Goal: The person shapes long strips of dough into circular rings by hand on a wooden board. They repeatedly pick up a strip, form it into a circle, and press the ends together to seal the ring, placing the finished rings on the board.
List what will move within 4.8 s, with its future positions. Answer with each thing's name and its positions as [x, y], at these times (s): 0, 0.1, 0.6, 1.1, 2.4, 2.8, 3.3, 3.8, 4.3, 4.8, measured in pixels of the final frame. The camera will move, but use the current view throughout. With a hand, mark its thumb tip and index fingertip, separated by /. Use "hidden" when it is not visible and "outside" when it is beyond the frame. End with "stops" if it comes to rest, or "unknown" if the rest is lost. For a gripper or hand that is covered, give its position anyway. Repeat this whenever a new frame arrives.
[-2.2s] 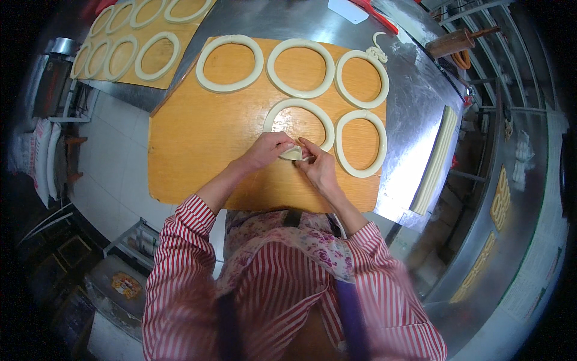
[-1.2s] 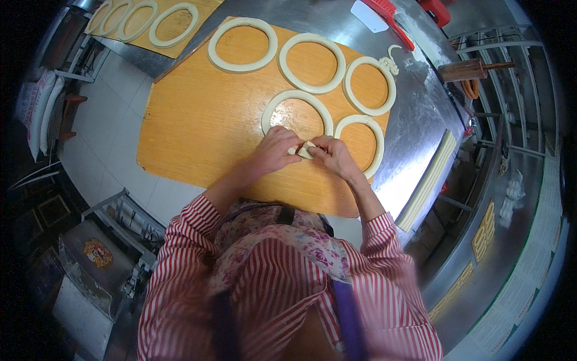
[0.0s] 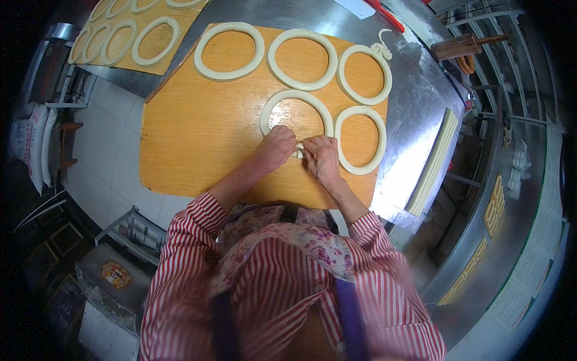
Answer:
left hand: [296, 152]/[292, 148] [295, 152]/[292, 147] [287, 149]/[296, 135] [291, 153]/[292, 143] [285, 145]/[301, 121] [299, 140]/[304, 128] [291, 169]/[299, 156] [278, 118]/[276, 102] [271, 113]/[276, 100] [296, 104]/[299, 91]
right hand: [303, 150]/[302, 143] [302, 152]/[301, 143] [294, 152]/[297, 145] [305, 155]/[306, 144] [295, 156]/[297, 149] [303, 161]/[304, 151] [328, 128]/[336, 116] [323, 122]/[333, 107] [324, 131]/[328, 118] [318, 115]/[323, 102]

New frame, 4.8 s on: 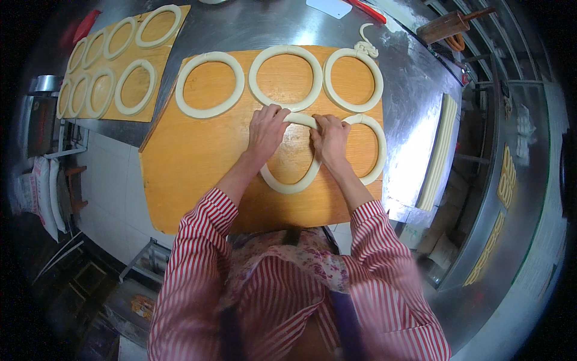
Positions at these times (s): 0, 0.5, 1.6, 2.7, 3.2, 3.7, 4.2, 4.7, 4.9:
long pale dough strip: [434, 152] [434, 152] [434, 152] [426, 133] [419, 139] [322, 181] [223, 118] stops
left hand: [289, 125]/[288, 112] [266, 131]/[267, 111] [300, 165]/[306, 155] [429, 106]/[444, 114] [424, 102]/[427, 104] [267, 142]/[262, 125] [202, 162]/[189, 149] [202, 164]/[201, 154] [216, 187]/[222, 177]
right hand: [312, 132]/[315, 117] [311, 143]/[320, 119] [403, 180]/[421, 175] [395, 175]/[405, 165] [407, 181]/[398, 179] [374, 213]/[371, 202] [258, 165]/[266, 141] [263, 168]/[259, 152] [258, 185]/[247, 176]

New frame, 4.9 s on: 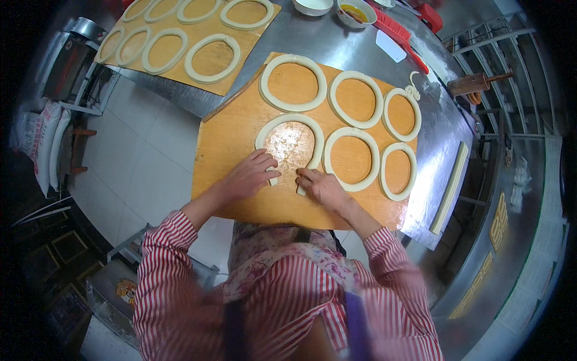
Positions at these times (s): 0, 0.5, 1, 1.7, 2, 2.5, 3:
left hand: [268, 181]/[278, 172] [282, 171]/[286, 161] [285, 162]/[289, 158] [290, 179]/[291, 168] [291, 175]/[292, 167] [283, 177]/[285, 171] [289, 173]/[287, 167]
right hand: [308, 188]/[300, 177] [287, 177]/[292, 159] [289, 172]/[294, 147] [298, 176]/[299, 164] [300, 174]/[302, 166] [298, 181]/[297, 175] [298, 174]/[299, 169]

